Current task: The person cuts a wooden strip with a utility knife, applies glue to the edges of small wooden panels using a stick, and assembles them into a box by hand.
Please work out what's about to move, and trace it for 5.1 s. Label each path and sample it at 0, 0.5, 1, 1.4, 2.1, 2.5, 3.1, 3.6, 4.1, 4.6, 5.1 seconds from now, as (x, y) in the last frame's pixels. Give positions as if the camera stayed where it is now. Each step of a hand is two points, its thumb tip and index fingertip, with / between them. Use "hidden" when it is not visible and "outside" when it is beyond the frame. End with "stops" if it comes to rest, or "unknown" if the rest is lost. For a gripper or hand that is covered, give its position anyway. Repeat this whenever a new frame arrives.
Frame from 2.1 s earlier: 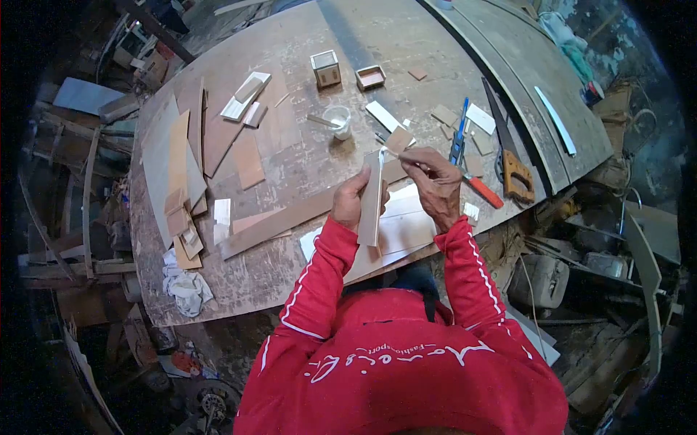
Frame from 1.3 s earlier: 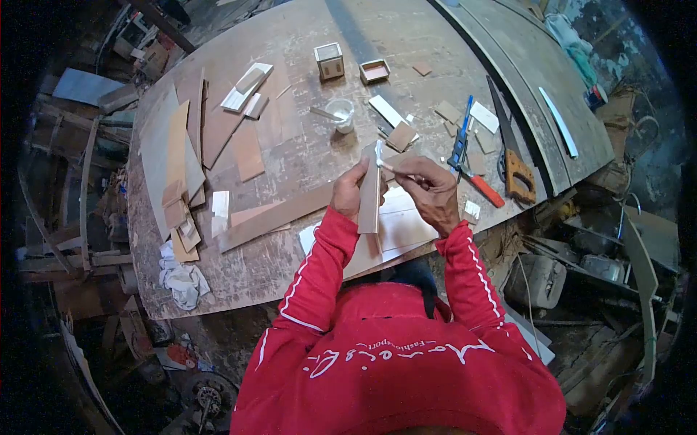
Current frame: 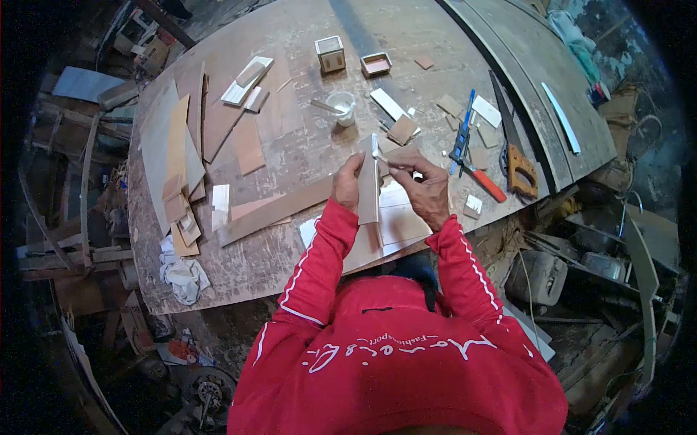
small rectangular brown wooden panel: (369, 183) (364, 183) (360, 179) (346, 185) (327, 200) (323, 190) (348, 173) (351, 179) (354, 180) (360, 177) (357, 175)
thin wooden glue stick: (388, 161) (384, 174) (381, 138) (360, 100) (338, 102) (353, 92) (359, 151) (366, 151) (370, 158) (378, 159) (374, 171)
left hand: (356, 150)/(373, 162) (351, 150)/(367, 165) (348, 151)/(362, 161) (331, 162)/(343, 168) (310, 180)/(321, 182) (302, 169)/(318, 173) (333, 142)/(349, 154) (339, 146)/(356, 160) (341, 147)/(358, 161) (348, 143)/(364, 159) (346, 141)/(362, 157)
right hand: (395, 172)/(392, 162) (395, 178)/(391, 174) (391, 145)/(388, 138) (368, 99)/(365, 97) (341, 96)/(336, 93) (360, 86)/(359, 80) (375, 157)/(371, 148) (384, 160)/(380, 153) (387, 165)/(383, 157) (393, 165)/(389, 157) (391, 180)/(388, 172)

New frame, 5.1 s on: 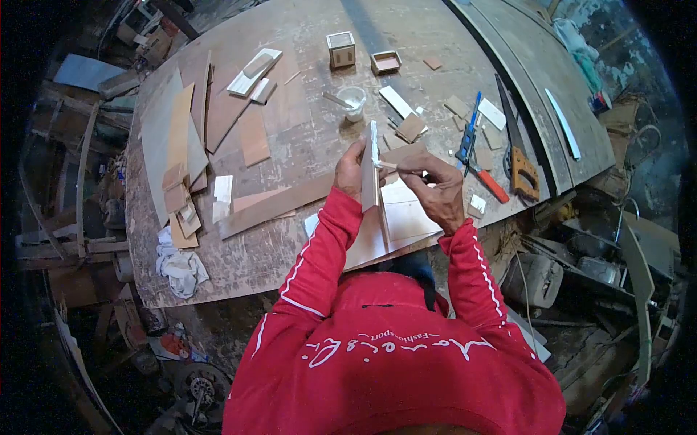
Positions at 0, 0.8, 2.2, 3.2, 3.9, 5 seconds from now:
small rectangular brown wooden panel: (370, 169) (373, 169) (373, 166) (378, 170) (385, 182) (386, 176)
thin wooden glue stick: (390, 165) (393, 179) (395, 195) (395, 181) (410, 142) (406, 158)
left hand: (360, 134)/(376, 151) (362, 136)/(376, 153) (363, 136)/(376, 153) (368, 142)/(381, 157) (381, 152)/(390, 173) (379, 145)/(392, 166)
right hand: (406, 175)/(403, 167) (407, 183)/(404, 176) (412, 205)/(409, 198) (411, 193)/(409, 185) (421, 153)/(419, 147) (419, 167)/(415, 161)

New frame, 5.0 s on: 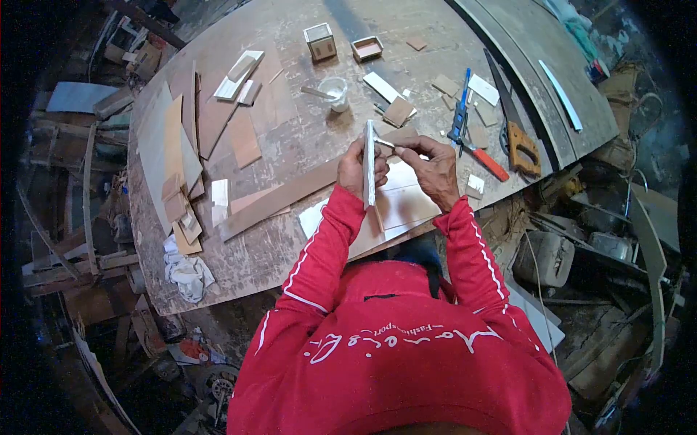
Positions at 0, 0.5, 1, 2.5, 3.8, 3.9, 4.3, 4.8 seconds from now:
small rectangular brown wooden panel: (369, 164) (367, 160) (366, 160) (365, 148) (314, 173) (311, 175) (307, 178) (308, 158)
thin wooden glue stick: (387, 144) (389, 165) (390, 171) (405, 143) (336, 83) (334, 84) (331, 88) (348, 74)
left hand: (359, 133)/(375, 153) (358, 131)/(371, 149) (355, 131)/(368, 151) (353, 144)/(359, 142) (301, 173)/(308, 167) (298, 176)/(304, 170) (294, 177)/(300, 174) (296, 159)/(302, 154)
right hand: (401, 151)/(398, 145) (404, 172)/(401, 167) (406, 180)/(403, 174) (413, 159)/(416, 151) (339, 78)/(337, 73) (337, 78)/(333, 71) (331, 84)/(328, 80) (355, 68)/(356, 64)

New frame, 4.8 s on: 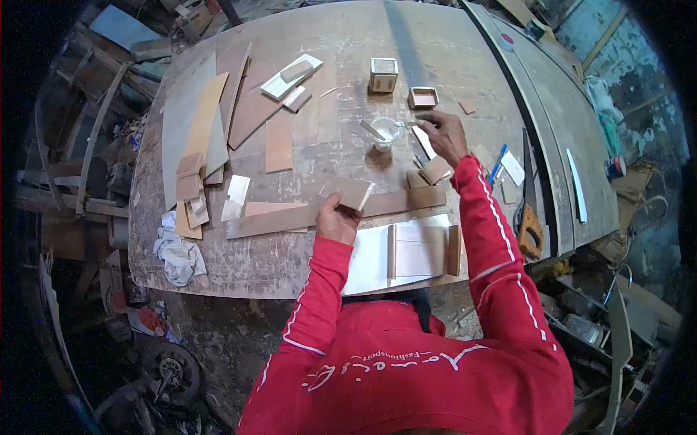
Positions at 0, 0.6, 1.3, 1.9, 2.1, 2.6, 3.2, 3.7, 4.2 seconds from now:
small rectangular brown wooden panel: (348, 192) (382, 181) (387, 185) (388, 186) (388, 186) (388, 186) (389, 188) (387, 186) (383, 186)
thin wooden glue stick: (409, 124) (415, 186) (421, 190) (413, 202) (412, 206) (414, 206) (419, 199) (409, 211) (400, 216)
left hand: (337, 190)/(343, 187) (370, 180)/(377, 177) (375, 185)/(380, 182) (371, 182)/(378, 183) (372, 184)/(378, 185) (371, 185)/(377, 184) (375, 187)/(378, 190) (372, 184)/(377, 187) (367, 184)/(372, 187)
right hand: (419, 122)/(419, 117) (429, 198)/(429, 190) (433, 204)/(434, 195) (423, 211)/(423, 204) (421, 218)/(422, 210) (424, 219)/(426, 214) (427, 212)/(428, 205) (416, 223)/(417, 216) (412, 226)/(412, 218)

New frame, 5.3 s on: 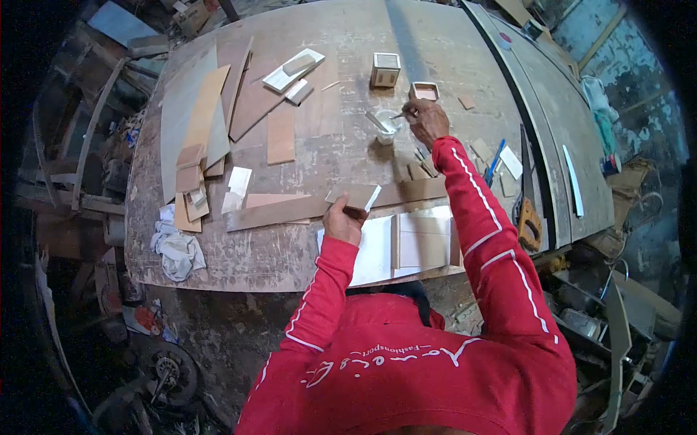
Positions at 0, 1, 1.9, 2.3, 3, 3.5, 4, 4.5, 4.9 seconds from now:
small rectangular brown wooden panel: (354, 197) (342, 198) (417, 196) (464, 234) (445, 271) (442, 273) (438, 269) (433, 267) (432, 267)
left hand: (344, 194)/(347, 192) (332, 194)/(336, 193) (420, 202)/(418, 192) (451, 246)/(453, 233) (445, 275)/(447, 269) (443, 276)/(444, 270) (439, 273)/(439, 267) stops
right hand: (407, 112)/(407, 109) (399, 110)/(397, 105) (477, 206)/(481, 194) (492, 250)/(492, 241) (477, 276)/(477, 268) (475, 272)/(474, 263) (471, 268)/(468, 259) stops

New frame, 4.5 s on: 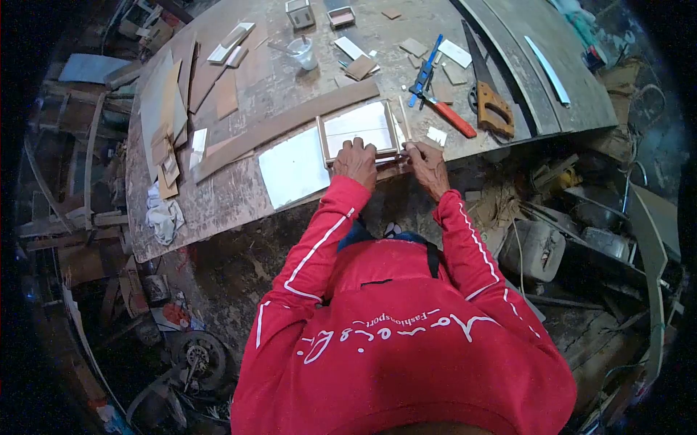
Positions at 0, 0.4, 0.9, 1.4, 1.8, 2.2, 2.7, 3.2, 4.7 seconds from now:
left hand: (366, 160)/(368, 155) (368, 161)/(368, 157) (366, 167)/(368, 156) (367, 164)/(368, 156) (368, 163)/(369, 156) (367, 162)/(368, 156) (367, 161)/(366, 156) (363, 163)/(365, 149) (326, 184)/(313, 163)
right hand: (410, 147)/(406, 148) (408, 147)/(405, 148) (396, 149)/(402, 153) (394, 150)/(403, 155) (396, 149)/(403, 154) stops

